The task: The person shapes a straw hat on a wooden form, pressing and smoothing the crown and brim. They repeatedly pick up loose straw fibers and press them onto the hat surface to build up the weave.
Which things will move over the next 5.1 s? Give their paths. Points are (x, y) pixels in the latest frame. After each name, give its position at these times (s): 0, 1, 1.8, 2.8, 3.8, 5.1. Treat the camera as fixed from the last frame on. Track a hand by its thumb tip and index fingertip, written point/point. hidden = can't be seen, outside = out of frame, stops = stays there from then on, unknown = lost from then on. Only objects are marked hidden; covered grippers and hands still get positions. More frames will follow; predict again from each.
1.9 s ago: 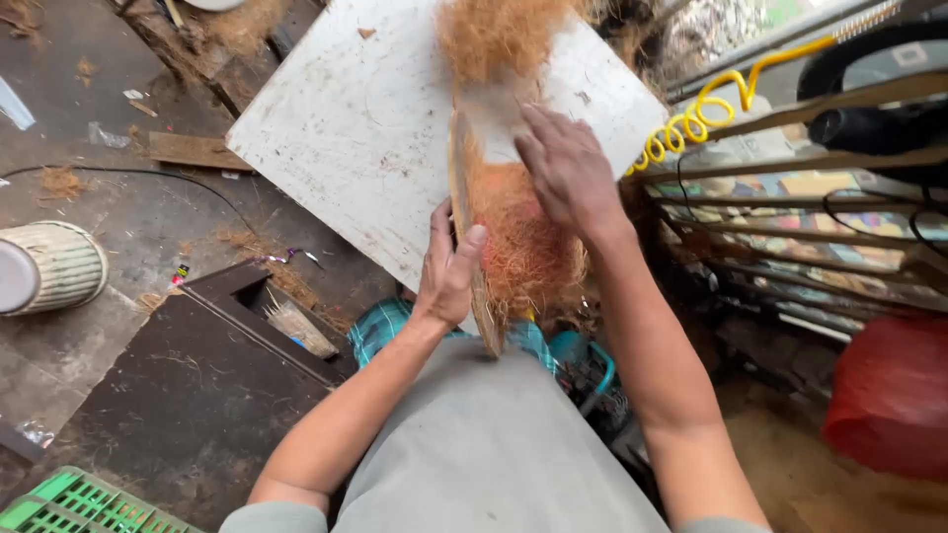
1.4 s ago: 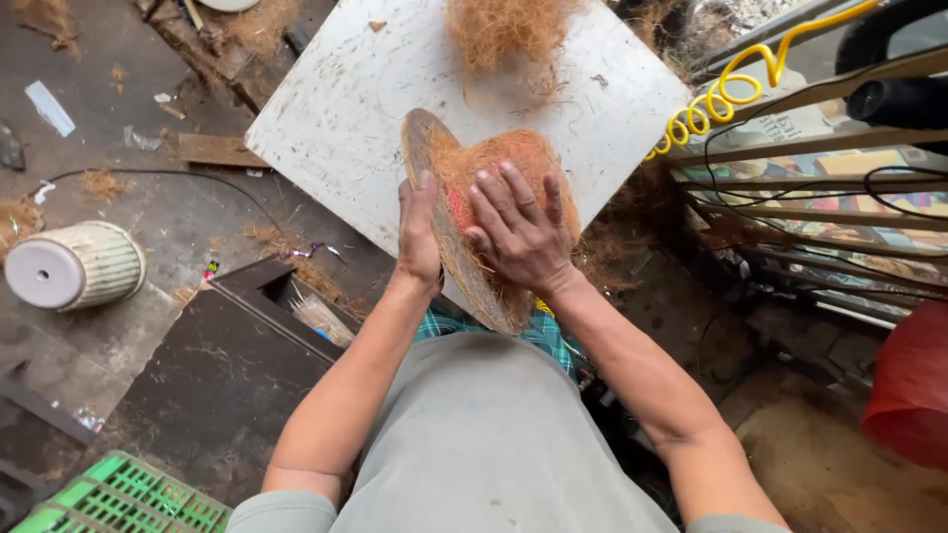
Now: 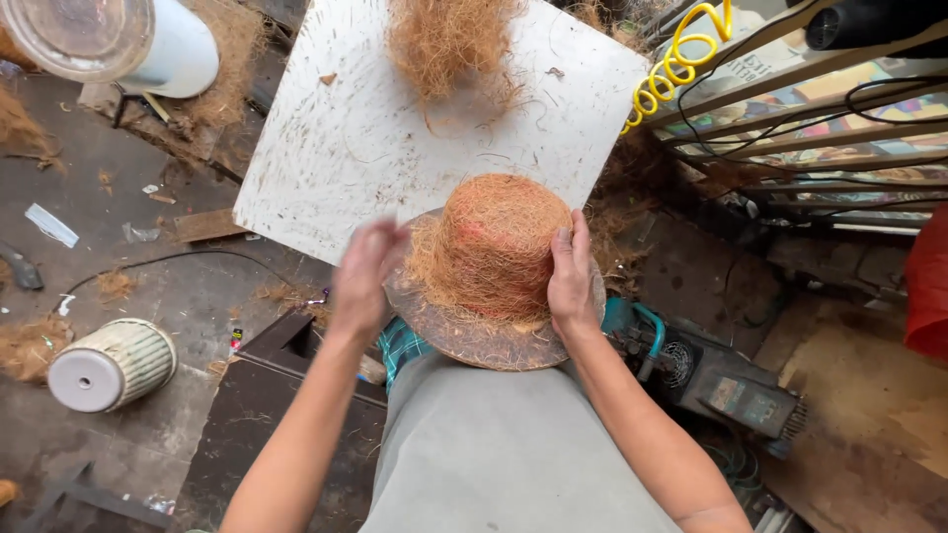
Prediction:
straw hat on wooden form: (496, 266) (491, 253) (475, 253) (483, 255) (495, 270) (449, 271)
left hand: (380, 231)/(397, 220) (431, 151)/(452, 169) (432, 161)/(434, 149) (432, 165)/(431, 156) (434, 177)/(440, 204) (431, 320)/(436, 316)
right hand: (561, 227)/(577, 210) (585, 182)/(538, 190) (434, 205)/(453, 175) (599, 167)/(564, 170) (605, 221)/(567, 222) (557, 276)/(544, 260)

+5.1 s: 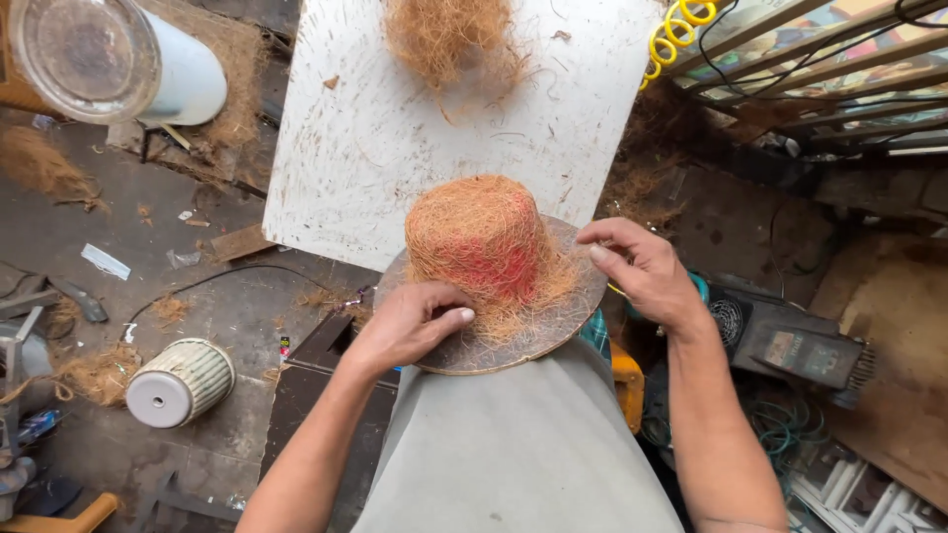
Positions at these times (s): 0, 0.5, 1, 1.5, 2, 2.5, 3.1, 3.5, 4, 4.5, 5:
straw hat on wooden form: (481, 264) (479, 263) (485, 263) (484, 268) (472, 280) (480, 266) (489, 264) (486, 259) (489, 259) (508, 254) (507, 204)
left hand: (470, 315)/(475, 310) (504, 352)/(496, 333) (403, 300)/(367, 278) (472, 318)/(472, 310) (478, 323)/(486, 315) (454, 307)/(472, 305) (439, 200)/(442, 200) (458, 212)/(429, 188) (478, 306)/(438, 213) (459, 158)/(451, 165) (471, 184)/(459, 138)
right hand: (593, 254)/(578, 238) (531, 320)/(521, 316) (593, 252)/(590, 245) (587, 274)/(588, 251) (473, 280)/(476, 218) (475, 315)/(457, 253) (476, 322)/(464, 257) (488, 325)/(482, 239) (501, 324)/(517, 218) (594, 180)/(580, 176) (586, 153)/(567, 125)

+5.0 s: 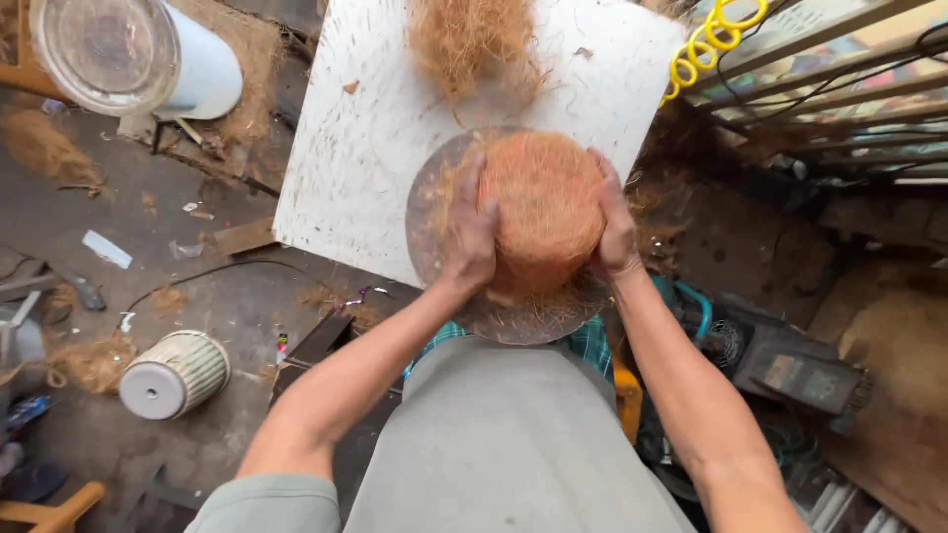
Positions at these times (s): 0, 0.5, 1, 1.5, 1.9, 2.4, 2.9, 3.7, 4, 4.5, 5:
straw hat on wooden form: (526, 222) (524, 233) (524, 234) (521, 231) (529, 227) (533, 221) (545, 209) (550, 208) (555, 205) stops
left hand: (492, 201)/(481, 154) (486, 259)/(462, 211) (434, 233)/(448, 204) (471, 214)/(495, 183) (501, 181)/(520, 167) (506, 163)/(515, 152) (504, 162)/(527, 149) (512, 165)/(532, 147) (533, 164)/(545, 146) (532, 150)/(541, 133) (498, 207)/(522, 178)
right hand: (609, 176)/(589, 147) (581, 226)/(582, 195) (476, 255)/(478, 204) (582, 185)/(544, 179) (564, 167)/(529, 181) (573, 155)/(521, 180) (647, 215)/(601, 190) (620, 174)/(570, 164) (618, 155)/(550, 166) (652, 163)/(588, 155) (628, 195)/(579, 175)

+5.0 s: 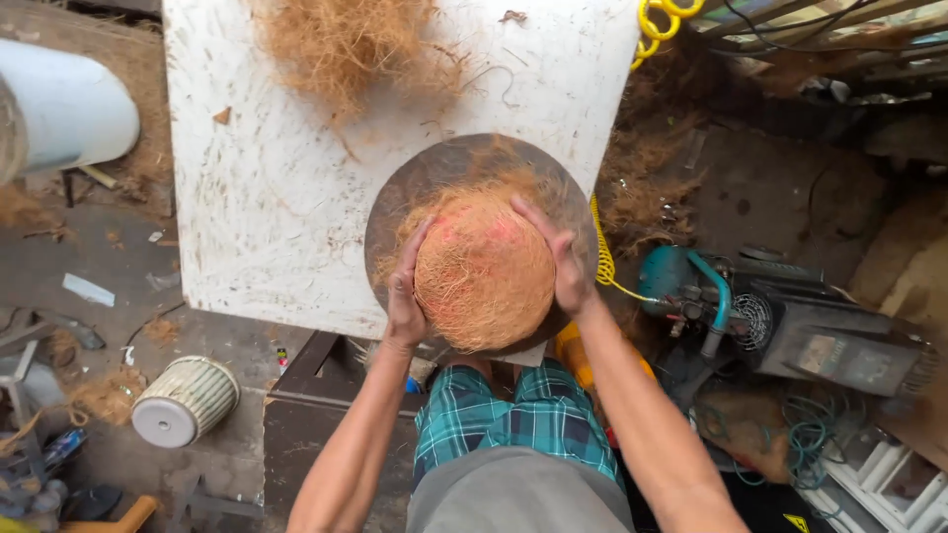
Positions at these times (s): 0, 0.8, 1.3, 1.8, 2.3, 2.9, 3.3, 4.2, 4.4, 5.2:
straw hat on wooden form: (483, 262) (495, 248) (508, 226) (517, 210) (521, 222) (512, 213) (507, 212) (505, 220) (508, 218) (519, 229)
left hand: (394, 280)/(438, 218) (438, 328)/(415, 247) (457, 230)/(465, 175) (428, 222)/(457, 167) (416, 232)/(445, 183) (433, 174)/(484, 153) (465, 151)/(490, 127) (423, 162)/(463, 120) (454, 174)/(488, 137) (474, 153)/(511, 132)
right hand: (573, 234)/(513, 202) (562, 198)/(498, 178) (556, 255)/(562, 195) (474, 254)/(519, 183) (640, 234)/(598, 184) (594, 161)/(526, 154) (571, 120)/(495, 145) (641, 150)/(540, 142) (595, 165)/(516, 162) (593, 157)/(515, 159)

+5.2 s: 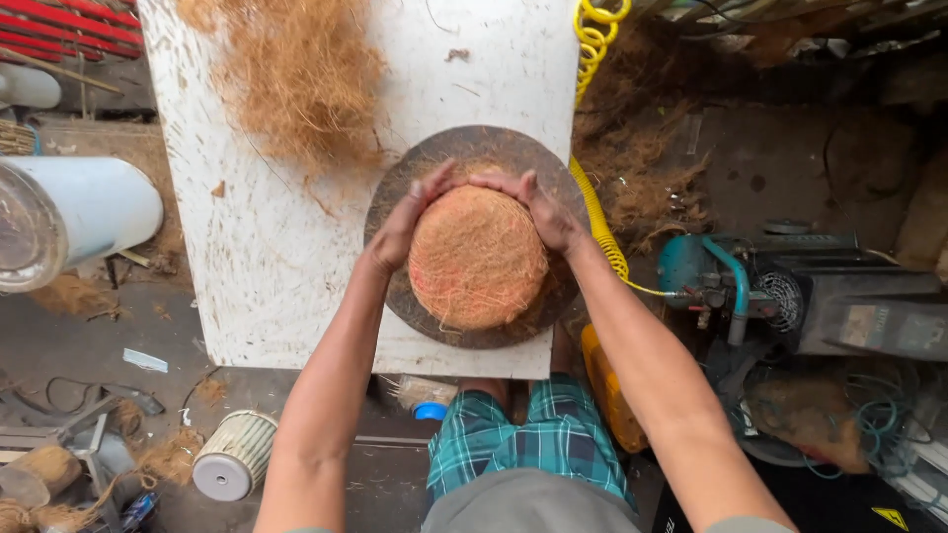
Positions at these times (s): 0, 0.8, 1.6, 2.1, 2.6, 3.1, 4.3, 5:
straw hat on wooden form: (477, 249) (478, 245) (483, 239) (501, 228) (496, 231) (490, 237) (481, 253) (481, 253)
large pile of brown straw fibers: (296, 77) (296, 77) (296, 77) (296, 77) (296, 77) (296, 77) (296, 77) (312, 96)
left hand: (425, 185)/(463, 159) (387, 287)/(399, 231) (404, 310)/(406, 261) (400, 220)/(446, 173) (404, 268)/(419, 214) (383, 276)/(359, 250) (327, 303)/(293, 277) (312, 108)/(323, 110)
right hand: (531, 170)/(469, 183) (587, 159)/(508, 146) (577, 185)/(499, 163) (598, 229)/(552, 181) (579, 165)/(507, 155) (589, 232)/(596, 197) (289, 100)/(344, 5) (296, 134)/(319, 76)

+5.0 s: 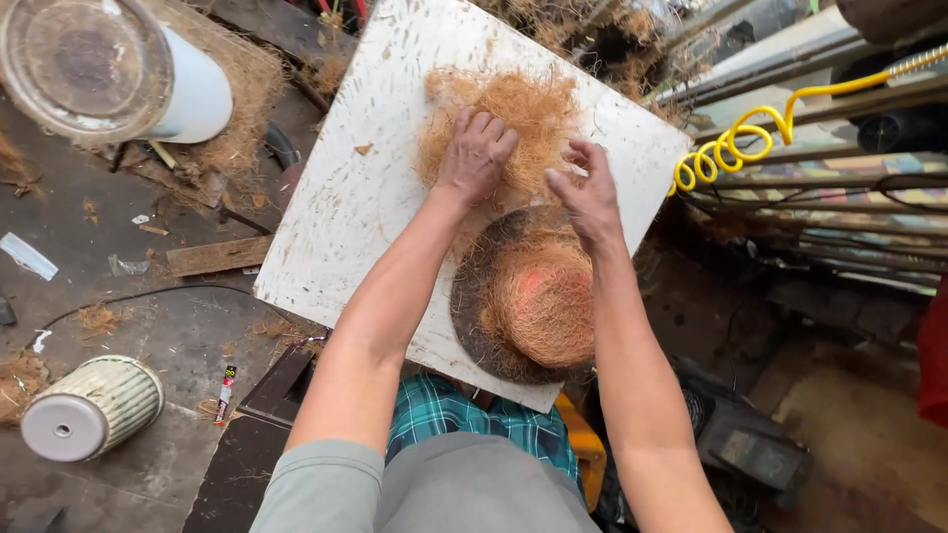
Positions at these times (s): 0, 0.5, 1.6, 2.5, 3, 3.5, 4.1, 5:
straw hat on wooden form: (539, 301) (539, 301) (539, 301) (539, 301) (539, 301) (539, 301) (539, 301) (558, 317)
large pile of brown straw fibers: (498, 130) (487, 112) (551, 305) stops
small tuft of brown straw fibers: hidden (704, 273) (571, 400) (558, 384) (556, 389) (561, 400) (569, 413) (610, 365)
left hand: (500, 140)/(505, 145) (420, 103)/(455, 53) (551, 405)/(546, 395) (528, 389)/(500, 361) (559, 410)/(529, 366) (548, 407)/(536, 387) (549, 421)/(546, 411) (502, 385)/(466, 374)
right hand: (549, 170)/(575, 140) (737, 279)/(749, 264) (589, 398)/(595, 389) (594, 384)/(598, 383) (567, 394)/(573, 377) (573, 407)/(578, 383) (580, 415)/(581, 397) (621, 355)/(622, 348)

